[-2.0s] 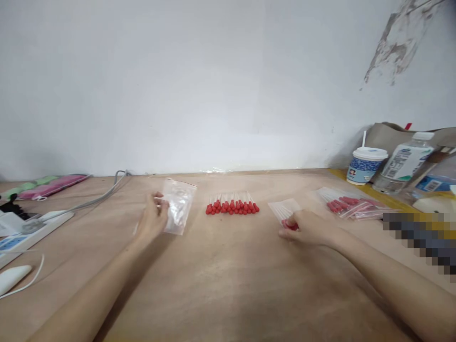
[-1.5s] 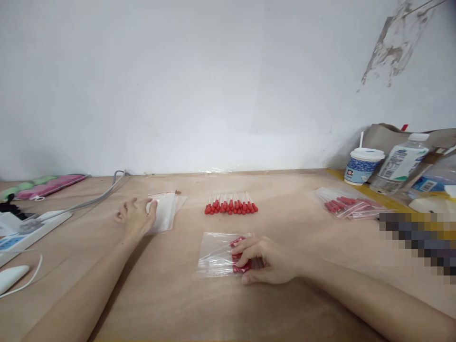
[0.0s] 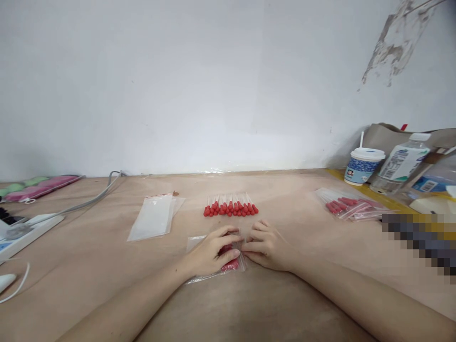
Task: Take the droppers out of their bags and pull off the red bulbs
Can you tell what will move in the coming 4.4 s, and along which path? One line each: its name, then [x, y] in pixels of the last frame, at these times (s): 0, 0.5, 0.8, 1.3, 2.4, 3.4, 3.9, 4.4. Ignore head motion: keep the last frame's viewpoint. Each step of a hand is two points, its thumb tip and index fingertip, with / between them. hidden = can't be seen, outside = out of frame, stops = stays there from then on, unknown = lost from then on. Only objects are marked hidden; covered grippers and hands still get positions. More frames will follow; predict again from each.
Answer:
clear zip bag: [217, 256] [218, 255] [219, 255] [219, 253] [234, 242] stops
left hand: [237, 252]/[247, 240] [236, 246]/[240, 248] [238, 249]/[241, 250] [241, 253]/[236, 256] [234, 258]/[236, 224] [235, 257]/[234, 222] [235, 259]/[235, 224] [235, 259]/[235, 227]
right hand: [246, 251]/[243, 252] [246, 249]/[244, 251] [246, 251]/[246, 256] [248, 247]/[250, 255] [246, 240]/[241, 235] [243, 241]/[246, 233] [244, 248]/[246, 243] [249, 242]/[245, 236]

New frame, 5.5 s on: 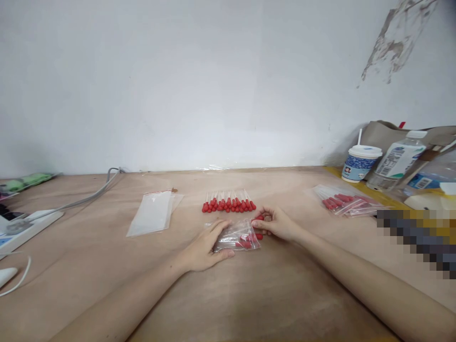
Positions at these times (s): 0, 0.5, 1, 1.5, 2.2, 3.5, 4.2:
clear zip bag: [234, 237] [233, 236] [233, 236] [233, 236] [233, 235] [233, 238] [223, 242]
bunch of red-bulb droppers: [252, 224] [257, 222] [275, 205] [255, 195] [255, 200] hidden hidden
bunch of red-bulb droppers: [238, 243] [238, 243] [238, 243] [238, 243] [238, 243] [242, 238] [277, 187]
left hand: [232, 253]/[233, 223] [233, 253]/[233, 223] [232, 253]/[233, 223] [232, 253]/[233, 223] [232, 253]/[233, 224] [229, 247]/[235, 224] [230, 249]/[231, 237]
right hand: [253, 224]/[256, 220] [262, 229]/[258, 220] [281, 196]/[279, 199] [260, 200]/[254, 196] [253, 211]/[256, 194] [250, 244]/[249, 237] [287, 186]/[284, 183]

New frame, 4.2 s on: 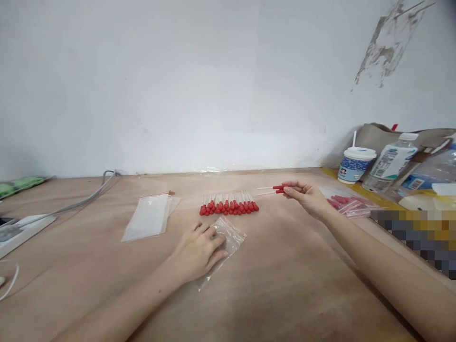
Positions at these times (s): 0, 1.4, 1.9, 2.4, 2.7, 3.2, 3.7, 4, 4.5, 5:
clear zip bag: [221, 247] [208, 246] [148, 211] [150, 218] stops
clear zip bag: hidden hidden [296, 228] [220, 249] [222, 249] [221, 247] [216, 252] stops
left hand: [228, 253]/[229, 241] [209, 233]/[201, 221] [156, 199]/[145, 195] [185, 202]/[180, 192] [234, 259]/[243, 235] [234, 249]/[241, 237] [231, 244]/[243, 241] [232, 242]/[239, 243] [235, 249]/[237, 249] [230, 245]/[234, 248]

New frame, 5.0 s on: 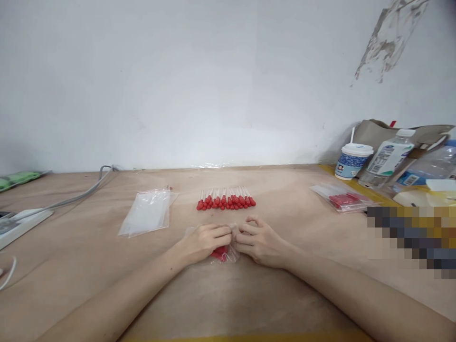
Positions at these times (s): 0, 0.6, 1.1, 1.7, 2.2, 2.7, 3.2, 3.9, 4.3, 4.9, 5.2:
clear zip bag: [213, 244] [223, 243] [223, 232] [222, 232] [223, 232] [222, 232] [223, 232] [222, 234] [223, 235] stops
bunch of red-bulb droppers: hidden hidden hidden [227, 229] [239, 226] [243, 228] [250, 222] [234, 185] [224, 193] hidden hidden
left hand: [225, 239]/[229, 241] [217, 246]/[224, 222] [214, 240]/[217, 220] [215, 237]/[219, 220] [215, 237]/[219, 223] [215, 238]/[218, 225] [214, 238]/[218, 225] [213, 240]/[218, 226] [214, 239]/[219, 226] [215, 242]/[220, 225] [217, 253]/[224, 227]
right hand: [240, 243]/[240, 247] [239, 234]/[233, 235] [229, 236]/[229, 225] [232, 226]/[230, 225] [243, 239]/[238, 225] [253, 235]/[251, 224] [258, 228]/[253, 223] [236, 187]/[235, 188] [223, 195]/[224, 195] [242, 208]/[243, 210] [244, 239]/[240, 236]

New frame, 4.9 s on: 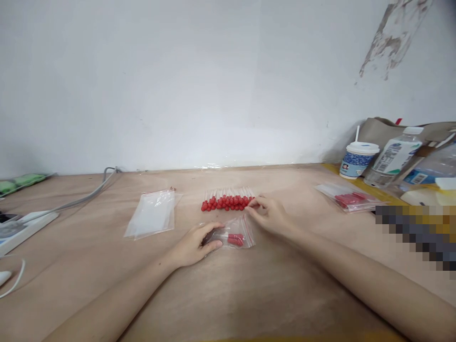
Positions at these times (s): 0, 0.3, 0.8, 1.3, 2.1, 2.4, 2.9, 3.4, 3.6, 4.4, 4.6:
clear zip bag: [230, 235] [231, 238] [230, 241] stops
bunch of red-bulb droppers: [229, 238] [229, 238] [236, 240] [241, 240] [273, 201] [237, 177] [211, 194] hidden hidden hidden hidden
left hand: [221, 243]/[225, 226] [223, 254]/[230, 228] [225, 256]/[234, 230] [226, 258]/[235, 233] [221, 247]/[234, 236] [220, 241]/[230, 236] [220, 238]/[227, 235] [205, 206]/[200, 203] [212, 196]/[205, 199] [206, 195]/[199, 198] [212, 214]/[210, 208]
right hand: [248, 208]/[248, 211] [250, 240]/[246, 237] [249, 248]/[248, 241] [252, 246]/[248, 239] [281, 192]/[274, 190] [241, 181]/[238, 175] [213, 196]/[210, 199] [245, 214]/[243, 215] [263, 233]/[260, 234] [270, 234]/[266, 236] [263, 245]/[251, 230]

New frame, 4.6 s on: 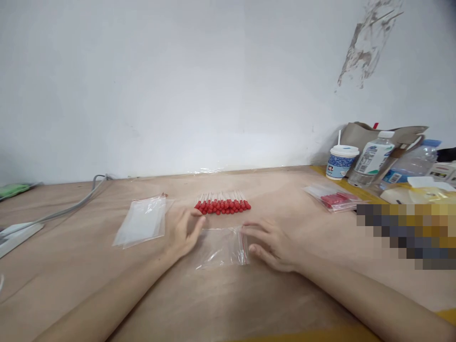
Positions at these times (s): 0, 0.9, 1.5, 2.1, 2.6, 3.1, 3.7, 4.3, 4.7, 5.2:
clear zip bag: [221, 248] [220, 256] [133, 221] [142, 221] [144, 223] [140, 221] stops
clear zip bag: hidden [330, 198] [289, 201] [291, 200] [295, 198] [274, 180] [228, 245] [225, 243] [221, 247] [220, 247]
pile of bagged droppers: [333, 198] [333, 200] [291, 204] [293, 203] stops
left hand: [202, 219]/[201, 213] [214, 239]/[211, 228] [142, 204]/[136, 197] [149, 214]/[138, 211] [164, 200]/[156, 192] [173, 199]/[169, 192] [228, 255]/[235, 235] [235, 251]/[240, 223] [238, 233]/[246, 233] [237, 235]/[243, 239]
right hand: [250, 247]/[239, 234] [301, 193]/[316, 192] [279, 199]/[280, 203] [279, 202]/[281, 203] [285, 196]/[285, 199] [279, 183]/[278, 185] [243, 231]/[243, 236] [246, 232]/[244, 232] [245, 241]/[246, 240] [246, 241]/[246, 244]

